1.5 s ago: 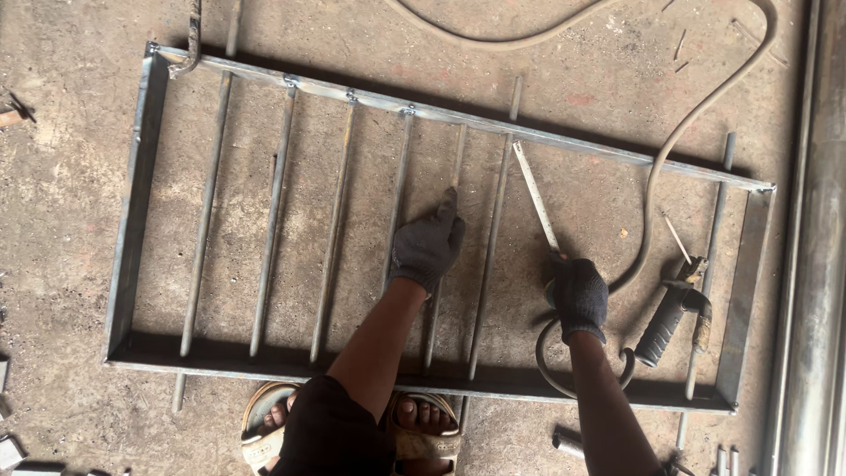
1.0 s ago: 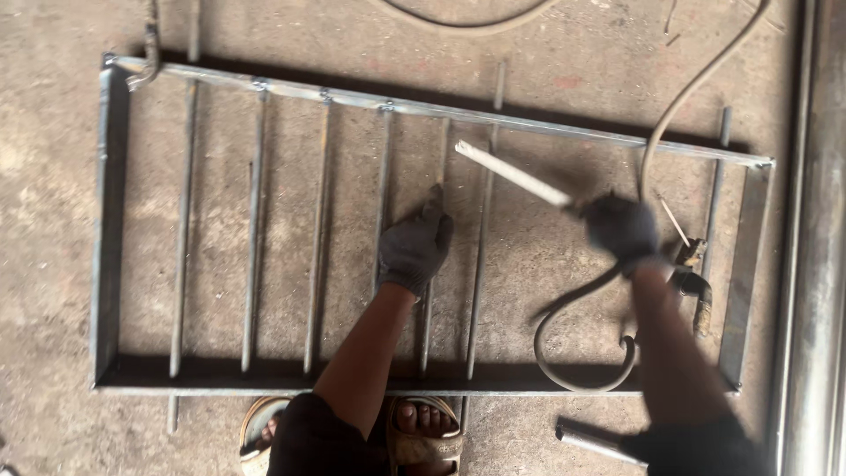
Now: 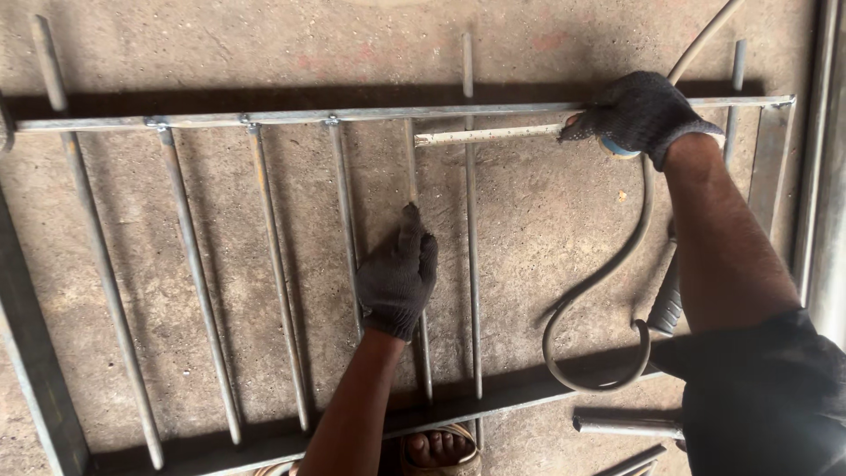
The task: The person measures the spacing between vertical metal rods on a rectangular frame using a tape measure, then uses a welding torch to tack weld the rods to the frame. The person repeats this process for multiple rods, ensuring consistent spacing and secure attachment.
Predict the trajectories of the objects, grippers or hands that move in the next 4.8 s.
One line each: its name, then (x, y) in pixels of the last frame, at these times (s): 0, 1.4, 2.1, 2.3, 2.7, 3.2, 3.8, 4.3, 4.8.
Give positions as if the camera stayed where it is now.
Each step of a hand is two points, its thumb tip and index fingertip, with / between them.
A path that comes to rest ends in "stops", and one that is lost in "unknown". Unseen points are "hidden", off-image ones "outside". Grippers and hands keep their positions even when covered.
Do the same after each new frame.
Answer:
blue tape measure: (616, 138) (613, 142) (613, 145) (607, 209) (546, 325) outside outside outside outside
round steel rod: (201, 284) (201, 284) (201, 284) (201, 284) (201, 284) (204, 315) (198, 333) (179, 334) (179, 334)
round steel rod with rust marks: (279, 278) (279, 278) (279, 278) (279, 278) (279, 278) (279, 278) (279, 278) (279, 278) (265, 370)
left hand: (432, 238)/(405, 203) (434, 237)/(412, 201) (428, 275)/(416, 248) (218, 251)/(234, 201) (209, 372)/(183, 332) (216, 401)/(195, 349) (234, 399)/(192, 353) (280, 415)/(215, 370) (284, 408)/(253, 347)
right hand: (569, 130)/(582, 117) (560, 134)/(578, 123) (588, 124)/(588, 116) (589, 184)/(588, 171) (537, 303)/(521, 262) outside/(349, 443) outside/(351, 450) outside/(508, 424) outside

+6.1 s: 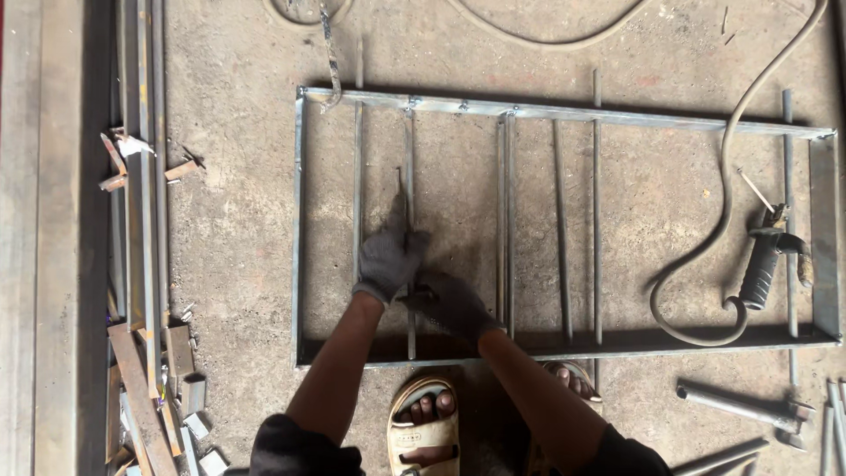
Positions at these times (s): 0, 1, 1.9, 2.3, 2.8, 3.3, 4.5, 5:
blue tape measure: hidden (456, 229) (456, 229) (456, 229) (441, 231) (484, 241) (394, 161) (466, 150)
left hand: (422, 232)/(393, 189) (425, 228)/(396, 187) (428, 225)/(400, 185) (426, 230)/(394, 188) (421, 225)/(395, 185) (422, 226)/(397, 189) (422, 217)/(405, 199) (417, 215)/(397, 183)
right hand: (404, 303)/(415, 292) (508, 260)/(514, 270) (502, 271)/(508, 268) (532, 223)/(544, 210) (435, 249)/(439, 217) (473, 224)/(468, 211) (376, 178)/(376, 157) (463, 160)/(455, 134)

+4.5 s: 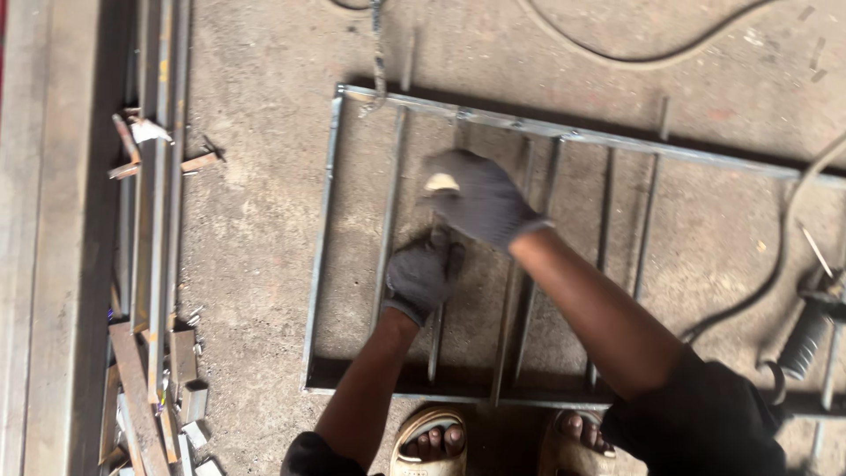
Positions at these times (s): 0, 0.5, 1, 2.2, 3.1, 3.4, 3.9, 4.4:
blue tape measure: (444, 185) (519, 179) (305, 186) (602, 151) stops
left hand: (460, 242)/(444, 219) (456, 241)/(438, 202) (450, 252)/(433, 229) (456, 239)/(443, 215) (457, 246)/(440, 208) (457, 246)/(437, 206) (458, 246)/(442, 215) (456, 245)/(439, 208)
right hand: (423, 200)/(425, 177) (514, 190)/(509, 160) (308, 199)/(308, 188) (591, 164)/(582, 141) stops

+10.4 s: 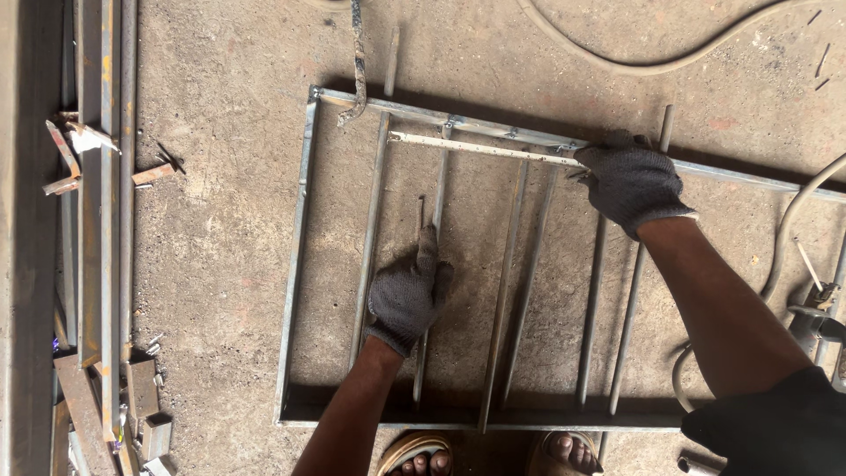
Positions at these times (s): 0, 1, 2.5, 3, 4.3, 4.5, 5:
blue tape measure: (599, 168) (600, 167) (600, 169) (616, 186) (659, 449) stops
welding electrode holder with cable: (810, 317) (810, 317) (810, 317) (810, 317) (810, 317) outside outside
round steel rod: (431, 264) (431, 265) (433, 267) (432, 270) (427, 265) (408, 251) (397, 262)
left hand: (449, 265)/(429, 225) (448, 267)/(427, 225) (449, 266)/(431, 227) (446, 267)/(430, 226) (436, 277)/(431, 258) (420, 262)/(401, 244) (409, 256)/(392, 214)
right hand: (586, 181)/(578, 159) (588, 181)/(581, 160) (588, 183)/(581, 164) (599, 199)/(596, 164) outside (843, 405)/outside outside/(786, 297)

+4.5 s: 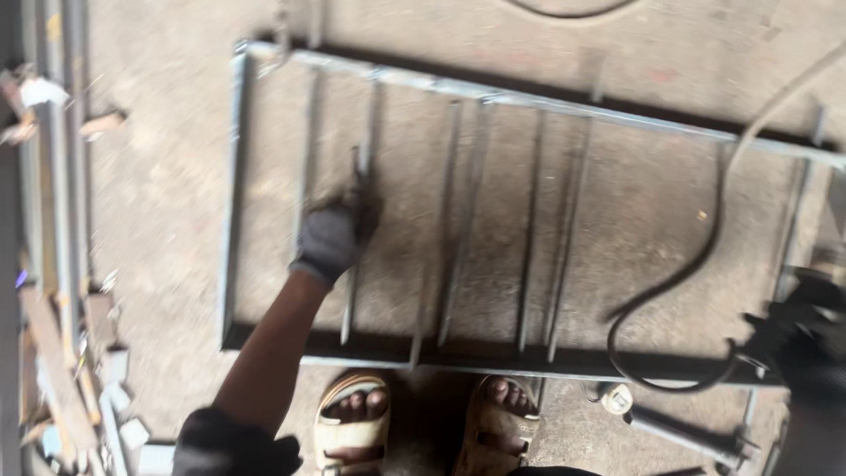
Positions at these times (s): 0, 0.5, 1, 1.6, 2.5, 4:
welding electrode holder with cable: (793, 324) (606, 281) (429, 135) (441, 115) (431, 103) (437, 106)
left hand: (371, 222)/(353, 206) (355, 210)/(337, 171) (351, 207)/(338, 175) (357, 198)/(351, 197) (360, 205)/(349, 182) (352, 192)/(355, 204)
right hand: (757, 328)/(766, 300) (702, 204)/(658, 200) (432, 180)/(410, 130) (435, 169)/(398, 113) (436, 151)/(398, 107) (442, 165)/(409, 114)

